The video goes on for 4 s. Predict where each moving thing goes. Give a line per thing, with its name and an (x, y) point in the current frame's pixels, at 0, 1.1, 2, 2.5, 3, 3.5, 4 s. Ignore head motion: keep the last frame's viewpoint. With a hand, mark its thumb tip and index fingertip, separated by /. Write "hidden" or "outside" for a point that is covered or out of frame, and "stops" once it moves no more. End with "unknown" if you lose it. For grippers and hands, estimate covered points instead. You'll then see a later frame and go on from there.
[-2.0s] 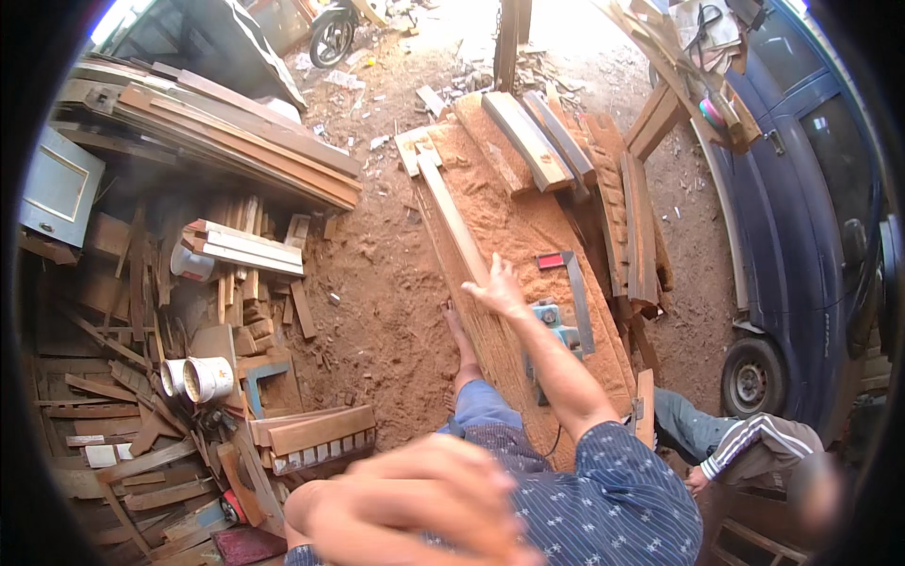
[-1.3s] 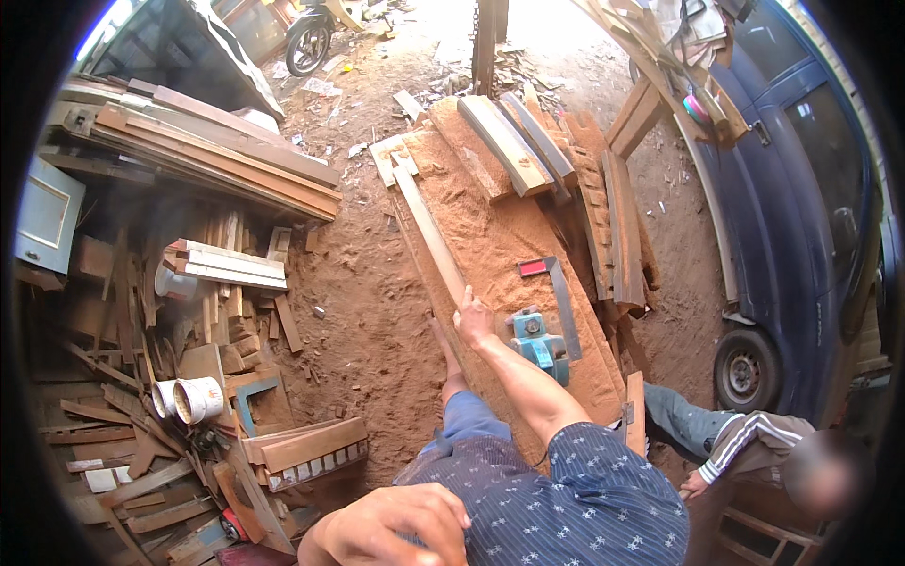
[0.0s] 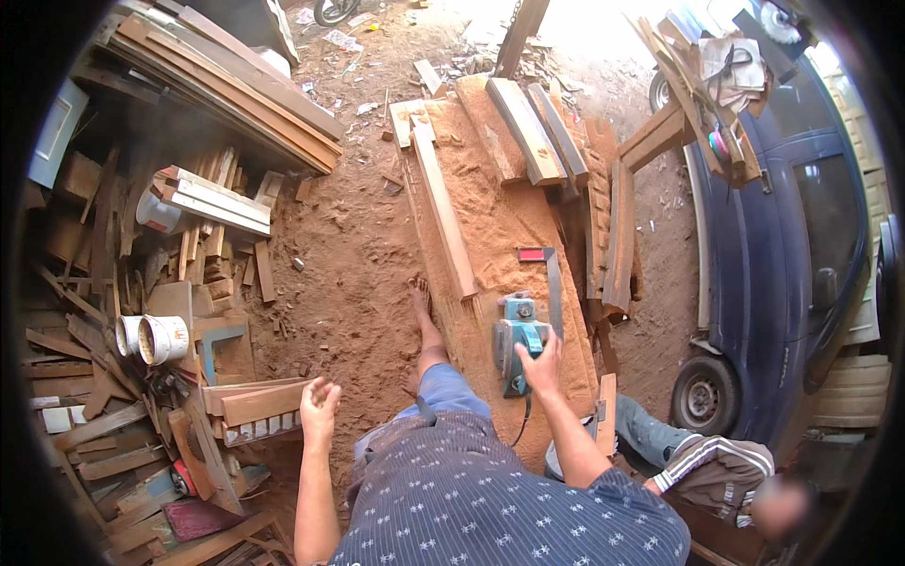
teal electric planer: (519, 344) (487, 361) (497, 322) (469, 327) (457, 311) (476, 307) (477, 307)
left hand: (338, 387)/(323, 378) (326, 414)/(321, 412) (321, 403)/(318, 403) (323, 410)/(320, 411) (326, 417)/(324, 419) (326, 405)/(325, 406) (326, 409)/(325, 409)
right hand: (520, 346)/(551, 327) (532, 336)/(521, 350) (485, 322)/(482, 329) (502, 339)/(497, 347) (498, 330)/(494, 337) stops

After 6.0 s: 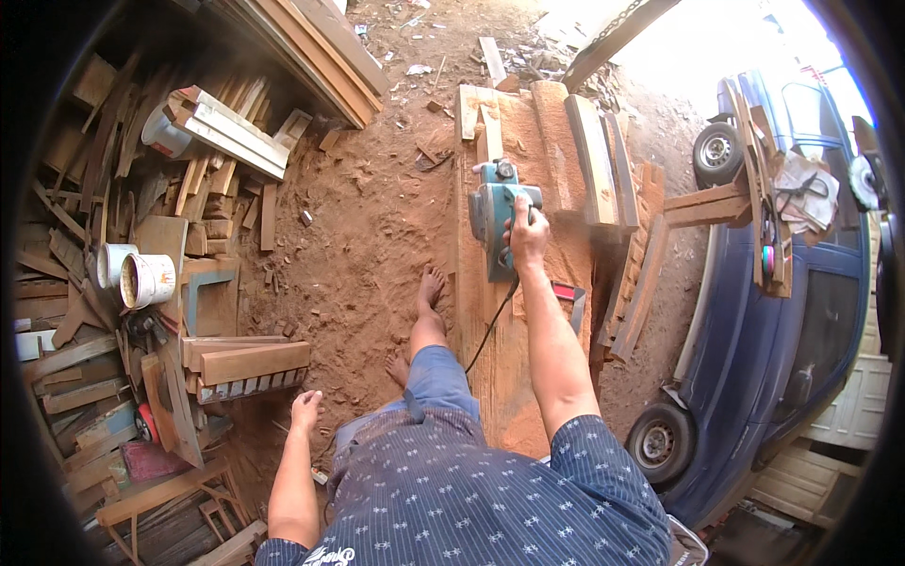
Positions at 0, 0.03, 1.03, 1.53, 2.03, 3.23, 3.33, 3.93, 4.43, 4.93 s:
long pale wooden board: (489, 146) (489, 146) (489, 146) (489, 146) (489, 146) (488, 244) (488, 280) (501, 326) (478, 319) (468, 305)
teal electric planer: (502, 212) (502, 207) (499, 145) (506, 232) (509, 340) (532, 400) stops
metal try square with red handle: (577, 303) (577, 303) (577, 303) (577, 303) (577, 303) (577, 303) (577, 303) (547, 287) (617, 264) (479, 286)
left hand: (320, 392)/(316, 392) (319, 392)/(315, 392) (317, 385)/(313, 385) (323, 409)/(319, 408) (327, 416)/(322, 414) (409, 352)/(401, 345) (423, 340)/(430, 343) (421, 384)/(444, 390) (428, 349)/(444, 342) (420, 321)/(439, 316)
right hand: (522, 197)/(511, 216) (521, 191)/(510, 210) (518, 115)/(507, 137) (528, 213)/(517, 230) (532, 340)/(521, 344) (472, 318)/(492, 305) (467, 342)/(463, 338) (559, 276)/(576, 291) (618, 278)/(630, 270) (507, 324)/(503, 312)

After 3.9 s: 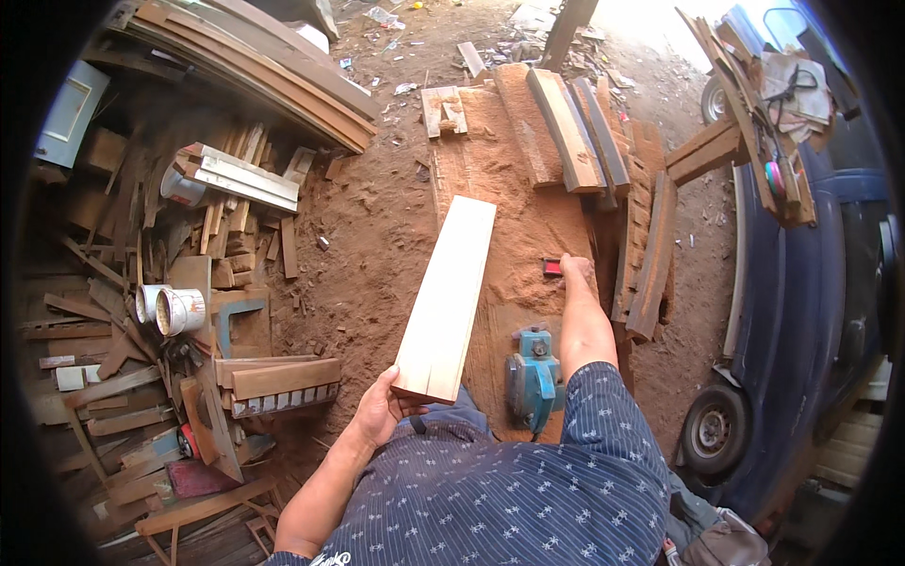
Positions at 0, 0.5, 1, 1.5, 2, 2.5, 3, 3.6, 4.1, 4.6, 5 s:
long pale wooden board: (447, 294) (412, 295) (409, 293) (389, 303) (397, 291) (403, 271) (400, 269) (427, 220) (478, 235) (466, 198) (463, 207)
metal try square with red handle: (554, 269) (577, 212) (434, 262) (425, 251) (442, 228) (463, 207) (471, 206) (553, 232) stops
left hand: (392, 365)/(421, 372) (370, 320)/(399, 317) (362, 294)/(396, 295) (363, 288)/(401, 288) (362, 287)/(396, 284) (348, 275)/(389, 279) (347, 269)/(387, 275) (373, 201)/(377, 197) (337, 352)/(343, 356) (316, 421)/(321, 428) (329, 372)/(331, 372)
right hand: (564, 255)/(587, 270) (583, 228)/(599, 218) (472, 298)/(469, 287) (469, 286)/(465, 276) (484, 267)/(483, 258) (491, 234)/(489, 227) (499, 233)/(499, 227) (462, 229)/(478, 202) (469, 248)/(489, 240) (456, 207)/(481, 200) (519, 343)/(545, 330)

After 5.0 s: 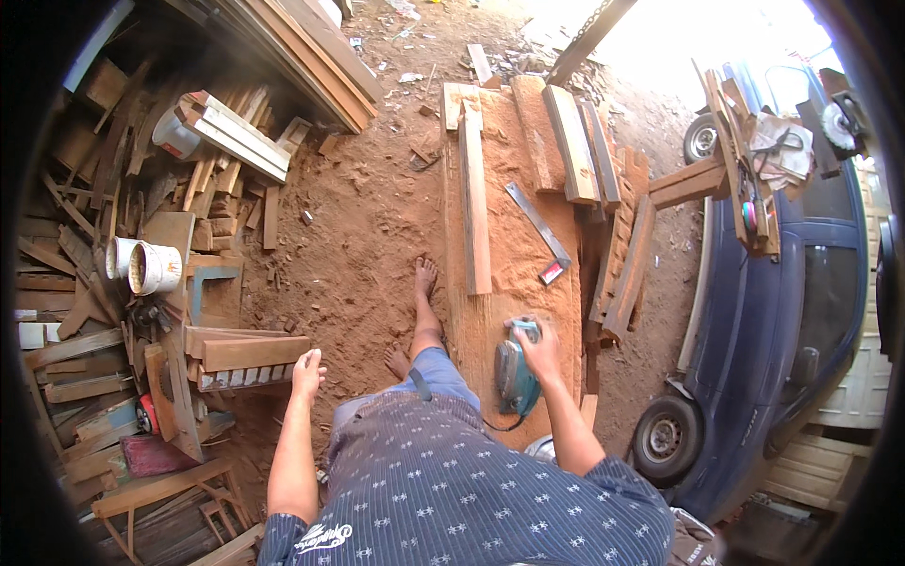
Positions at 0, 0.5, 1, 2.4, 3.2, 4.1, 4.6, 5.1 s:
teal electric planer: (519, 368) (525, 367) (492, 319) (477, 118) (487, 189) (507, 348) (508, 344) (497, 280)
left hand: (317, 349)/(315, 350) (311, 348)/(309, 348) (304, 376)/(303, 378) (318, 342)/(317, 348) (324, 339)/(322, 340) (502, 319)/(504, 291) (422, 304)/(407, 277) (444, 356)/(437, 336)
right hand: (514, 330)/(535, 322) (530, 362)/(530, 369) (498, 318)/(492, 327) (489, 97)/(482, 121) (495, 172)/(490, 190) (511, 348)/(503, 354) (512, 355)/(506, 364) (510, 282)/(499, 295)

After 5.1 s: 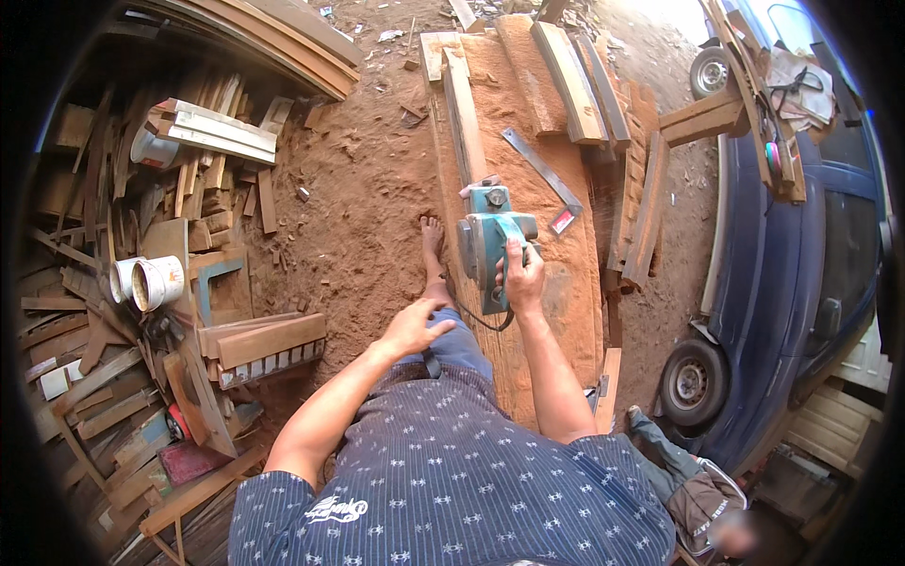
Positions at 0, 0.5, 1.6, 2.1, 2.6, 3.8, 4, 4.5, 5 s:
long pale wooden board: (468, 141) (468, 141) (468, 141) (468, 141) (468, 141) (434, 220) (451, 209) (485, 277) (478, 280)
teal electric planer: (495, 243) (481, 184) (453, 69) (482, 187) (507, 302) (546, 316) stops
metal try square with red handle: (550, 178) (550, 178) (550, 178) (550, 178) (550, 178) (530, 181) (541, 188) (478, 198) (454, 207)
left hand: (452, 326)/(443, 304) (506, 322)/(497, 299) (478, 285)/(490, 248) (489, 311)/(477, 308) (461, 210)/(445, 199) (384, 285)/(361, 278) (437, 278)/(391, 244) (477, 300)/(446, 258) (482, 289)/(445, 250)
right hand: (513, 240)/(504, 254) (492, 171)/(488, 190) (459, 39)/(459, 61) (495, 170)/(489, 186) (519, 306)/(521, 304) (529, 212)/(542, 219) (534, 210)/(536, 217) (500, 263)/(496, 247) (486, 271)/(476, 257)

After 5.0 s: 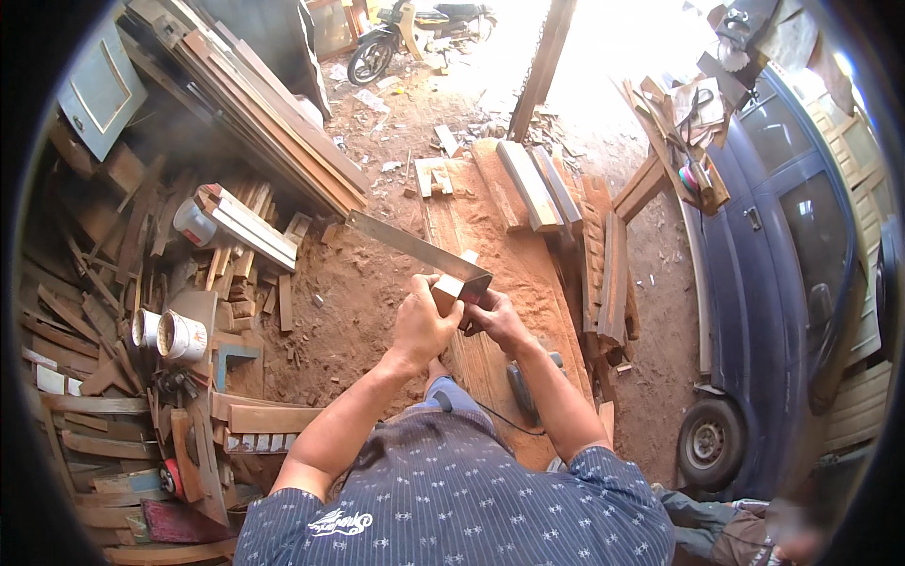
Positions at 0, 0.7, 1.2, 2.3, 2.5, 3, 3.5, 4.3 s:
long pale wooden board: (452, 287) (463, 242) (464, 223) (456, 235) (450, 250) (463, 237) (465, 234) (446, 213)
metal try square with red handle: (438, 259) (462, 244) (452, 246) (504, 246) stops
left hand: (458, 302)/(432, 279) (443, 285)/(420, 263) (447, 275)/(425, 254) (475, 358)/(476, 372) (386, 372)/(385, 369) (373, 345)/(362, 335) (444, 192)/(429, 179) (339, 412)/(332, 421)
right hand: (464, 303)/(458, 299) (474, 276)/(474, 270) (469, 274)/(468, 273) (458, 299)/(474, 296) (450, 306)/(465, 304) (466, 300)/(484, 293) (472, 312)/(488, 303) (450, 267)/(464, 263)

